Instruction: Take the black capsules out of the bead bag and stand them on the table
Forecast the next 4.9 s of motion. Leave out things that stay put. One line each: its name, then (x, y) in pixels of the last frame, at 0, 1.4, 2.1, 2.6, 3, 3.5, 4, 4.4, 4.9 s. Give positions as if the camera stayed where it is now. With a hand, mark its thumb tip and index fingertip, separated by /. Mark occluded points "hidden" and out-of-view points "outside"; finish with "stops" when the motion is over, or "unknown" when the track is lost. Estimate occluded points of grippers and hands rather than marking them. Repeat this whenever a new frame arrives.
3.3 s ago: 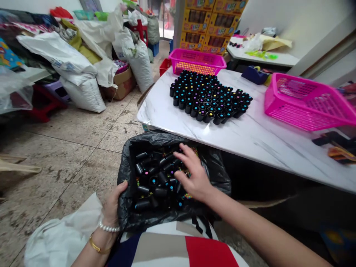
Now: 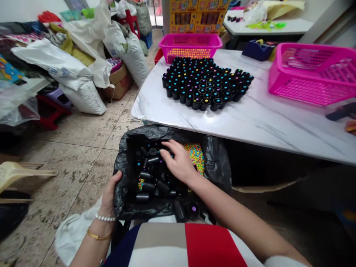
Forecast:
black capsule with purple dot: hidden hidden (195, 157) (219, 138) (234, 111) stops
black capsule with purple dot: hidden hidden (188, 179) (188, 179) (188, 179) (186, 178) (193, 163) (195, 165) (198, 168)
right hand: (163, 151)/(161, 144) (188, 163)/(193, 164) (192, 158)/(195, 156) (218, 141)/(219, 133) (235, 113)/(242, 109) (189, 178)/(186, 173) (200, 164)/(189, 160) (194, 166)/(189, 164) (202, 170)/(194, 161)

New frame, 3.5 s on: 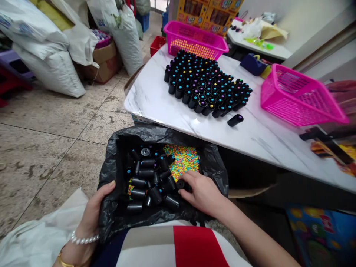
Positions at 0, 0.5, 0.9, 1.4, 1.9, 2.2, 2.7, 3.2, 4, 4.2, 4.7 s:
black capsule with purple dot: (181, 184) (188, 168) (191, 171) (196, 176) (187, 181) (201, 170) (237, 127) (234, 114) stops
black capsule with blue dot: hidden hidden hidden hidden hidden hidden hidden hidden hidden (185, 163) (182, 177)
right hand: (184, 185)/(181, 179) (195, 170)/(184, 165) (189, 172)/(184, 168) (200, 178)/(193, 169) (192, 181)/(183, 177) (203, 176)/(200, 166) (235, 130)/(246, 119) (233, 126)/(248, 114) (187, 159)/(183, 158) (189, 165)/(183, 158) (187, 180)/(183, 166)

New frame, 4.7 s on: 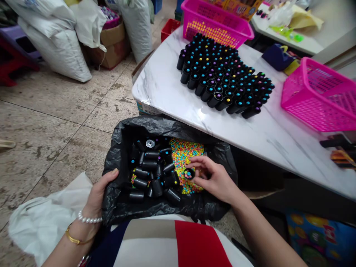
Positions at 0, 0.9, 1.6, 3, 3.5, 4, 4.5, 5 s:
bin lined with black bag: (168, 171) (166, 172) (164, 172) (168, 172) (163, 174) (156, 177) (160, 170) (164, 173)
black capsule with blue dot: (189, 174) (202, 165) (211, 168) (258, 113) stops
black capsule with blue dot: hidden hidden hidden hidden hidden hidden (172, 169) (183, 170)
right hand: (193, 177)/(189, 162) (210, 169)/(201, 161) (218, 172)/(211, 162) (254, 137)/(255, 131) unknown

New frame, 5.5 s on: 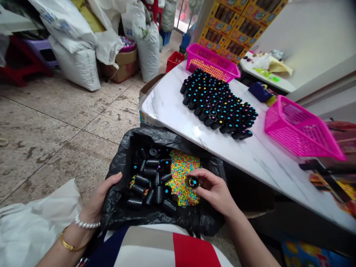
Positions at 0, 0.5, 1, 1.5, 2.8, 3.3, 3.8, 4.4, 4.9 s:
black capsule with blue dot: (193, 182) (215, 161) (238, 149) (242, 140) stops
black capsule with purple dot: hidden hidden hidden hidden (194, 174) (245, 155) (251, 144) stops
right hand: (193, 187)/(191, 176) (216, 166)/(218, 156) (236, 151)/(242, 148) (235, 158)/(238, 155) (193, 181)/(193, 169) (242, 158)/(247, 155) (237, 160)/(242, 153) (185, 175)/(185, 166) (186, 185)/(179, 181)

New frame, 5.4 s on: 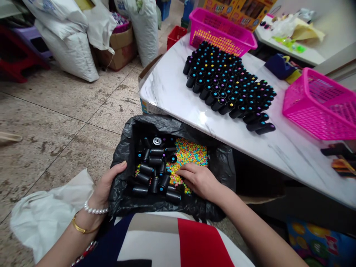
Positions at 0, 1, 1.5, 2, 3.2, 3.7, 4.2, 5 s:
black capsule with blue dot: hidden (197, 172) (213, 163) (259, 132) stops
black capsule with blue dot: hidden hidden hidden hidden (185, 174) (241, 138) (245, 131) (245, 131)
right hand: (185, 178)/(177, 174) (202, 176)/(195, 167) (215, 168)/(218, 157) (263, 139)/(275, 139) (188, 177)/(183, 160) (240, 143)/(248, 134) (183, 181)/(179, 174) (189, 197)/(176, 186)

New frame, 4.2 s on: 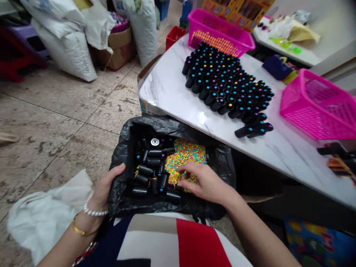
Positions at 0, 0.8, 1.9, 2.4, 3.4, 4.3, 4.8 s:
bin lined with black bag: (171, 168) (170, 169) (166, 170) (168, 170) (164, 173) (169, 168) (168, 170)
black capsule with blue dot: hidden (187, 195) (191, 172) (193, 169) (253, 140) stops
black capsule with blue dot: hidden hidden hidden hidden hidden (177, 161) (189, 168)
right hand: (181, 181)/(178, 175) (188, 197)/(175, 186) (201, 175)/(192, 167) (200, 172)/(193, 164) (252, 146)/(261, 147) (183, 162)/(174, 158) (190, 173)/(186, 162)

